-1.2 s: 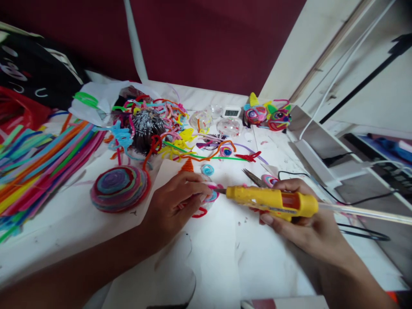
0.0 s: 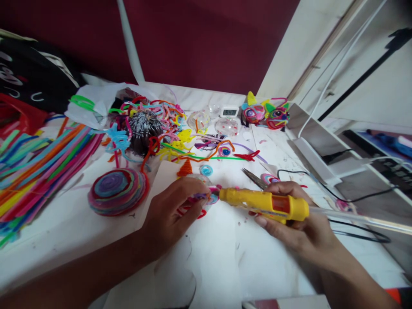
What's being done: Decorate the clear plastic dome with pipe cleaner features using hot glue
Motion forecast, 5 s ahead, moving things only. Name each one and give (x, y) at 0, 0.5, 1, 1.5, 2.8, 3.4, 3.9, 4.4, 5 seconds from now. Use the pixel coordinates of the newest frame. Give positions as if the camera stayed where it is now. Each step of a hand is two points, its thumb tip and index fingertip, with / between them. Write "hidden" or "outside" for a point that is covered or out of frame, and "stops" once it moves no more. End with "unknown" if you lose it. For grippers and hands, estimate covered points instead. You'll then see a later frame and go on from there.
yellow hot glue gun: (263, 204) (263, 209) (263, 213) (266, 215) (265, 220) (262, 219) (262, 221) (282, 202) (269, 174)
pink-rimmed pipe cleaner spiral disc: (202, 196) (200, 194) (200, 194) (200, 194) (198, 194) (198, 195) (197, 197) (195, 196) (192, 196)
left hand: (201, 205)/(209, 193) (207, 199)/(204, 180) (208, 199)/(204, 179) (208, 197)/(203, 179) (206, 196)/(207, 184) (211, 199)/(209, 185) (209, 198)/(209, 187) (206, 195)/(204, 188) (203, 196)/(202, 189)
right hand: (260, 219)/(262, 204) (261, 221)/(264, 201) (263, 225)/(267, 202) (264, 228)/(266, 205) (267, 230)/(267, 206) (266, 231)/(265, 205) (268, 233)/(264, 207) (270, 213)/(278, 194) (267, 183)/(270, 176)

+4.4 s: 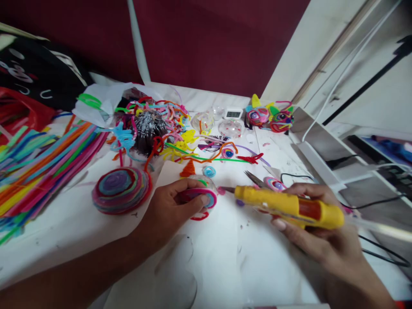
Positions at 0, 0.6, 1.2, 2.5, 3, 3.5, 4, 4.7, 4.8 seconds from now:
yellow hot glue gun: (287, 207) (273, 177) (269, 184) (270, 200) stops
pink-rimmed pipe cleaner spiral disc: (199, 197) (196, 198) (196, 200) (201, 210) (207, 212) (203, 213) (205, 217) (211, 229) (211, 230)
left hand: (210, 197)/(208, 189) (207, 197)/(205, 190) (209, 198)/(205, 192) (214, 211)/(211, 209) (217, 212)/(215, 212) (213, 208)/(213, 211) (215, 211)/(213, 216) (214, 216)/(211, 229) (215, 218)/(211, 231)
right hand: (275, 218)/(283, 198) (272, 187)/(274, 180) (270, 193)/(272, 186) (210, 217)/(217, 219) (216, 215)/(221, 220) (212, 218)/(216, 219) (214, 219)/(220, 223) (213, 228)/(223, 228) (213, 229)/(223, 230)

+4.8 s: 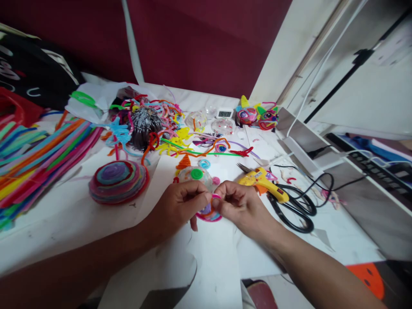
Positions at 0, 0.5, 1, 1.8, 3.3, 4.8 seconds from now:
pink-rimmed pipe cleaner spiral disc: (208, 207) (208, 207) (207, 206) (211, 202) (213, 200) (208, 199)
left hand: (211, 196)/(208, 208) (211, 200)/(208, 209) (208, 196)/(207, 205) (213, 194)/(210, 204) (219, 201)/(212, 206) (210, 181)/(204, 196)
right hand: (210, 205)/(218, 207) (210, 202)/(217, 206) (210, 196)/(216, 203) (215, 192)/(223, 199) (216, 190)/(222, 199) (220, 193)/(225, 209)

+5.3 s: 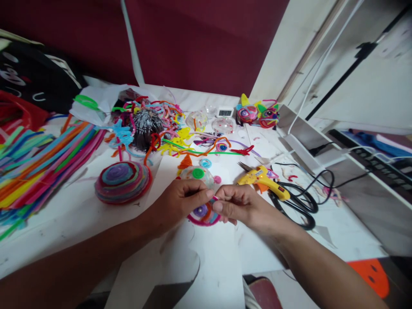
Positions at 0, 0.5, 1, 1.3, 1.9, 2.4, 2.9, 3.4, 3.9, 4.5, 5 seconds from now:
left hand: (215, 193)/(206, 210) (214, 195)/(207, 211) (211, 191)/(206, 205) (210, 192)/(205, 207) (211, 192)/(203, 207) (209, 191)/(199, 204) stops
right hand: (211, 205)/(220, 215) (206, 209)/(216, 215) (206, 209)/(216, 211) (206, 210)/(215, 213) (208, 207)/(221, 212) (206, 210)/(221, 210) (206, 211)/(220, 209) (205, 212)/(220, 210) (204, 212)/(219, 208) (208, 212)/(216, 207) (209, 205)/(215, 208)

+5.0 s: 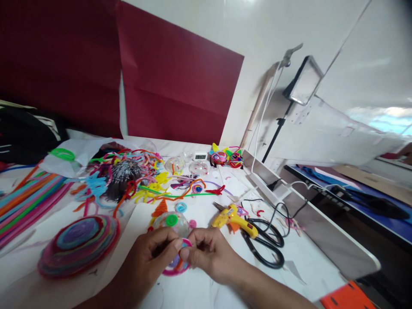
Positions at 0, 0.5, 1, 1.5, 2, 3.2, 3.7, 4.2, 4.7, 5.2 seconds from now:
pink-rimmed pipe cleaner spiral disc: (176, 257) (178, 256) (179, 255) (178, 260) (180, 263) (181, 265) (180, 264) (183, 255) (187, 245) (181, 233)
left hand: (181, 240)/(173, 259) (181, 241)/(173, 261) (180, 240)/(175, 255) (181, 244)/(173, 261) (183, 247)/(175, 264) (183, 249)/(178, 267) (183, 246)/(177, 265) (182, 236)/(182, 252) (182, 236)/(181, 248) (178, 228)/(175, 235)
right hand: (180, 255)/(189, 259) (180, 253)/(193, 261) (179, 257)/(192, 260) (179, 256)/(193, 262) (177, 258)/(191, 264) (175, 256)/(194, 265) (180, 255)/(193, 265) (187, 248)/(196, 256) (190, 241)/(196, 250) (195, 231)/(196, 245)

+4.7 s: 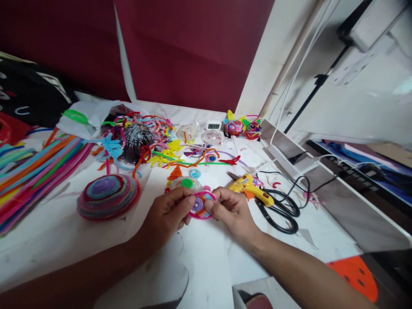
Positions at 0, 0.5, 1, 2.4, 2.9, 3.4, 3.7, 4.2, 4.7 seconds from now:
pink-rimmed pipe cleaner spiral disc: (202, 205) (196, 194) (202, 205) (200, 207) (200, 208) (204, 202) stops
left hand: (197, 197)/(196, 207) (192, 189)/(190, 196) (197, 197)/(196, 208) (199, 199)/(196, 209) (200, 199)/(195, 210) (199, 196)/(196, 206) (198, 194)/(195, 208) stops
right hand: (205, 202)/(211, 210) (210, 193)/(211, 206) (208, 192)/(210, 205) (202, 193)/(209, 207) (205, 193)/(211, 208) (210, 189)/(213, 203) (210, 189)/(212, 204) (220, 185)/(216, 207) (219, 186)/(214, 208)

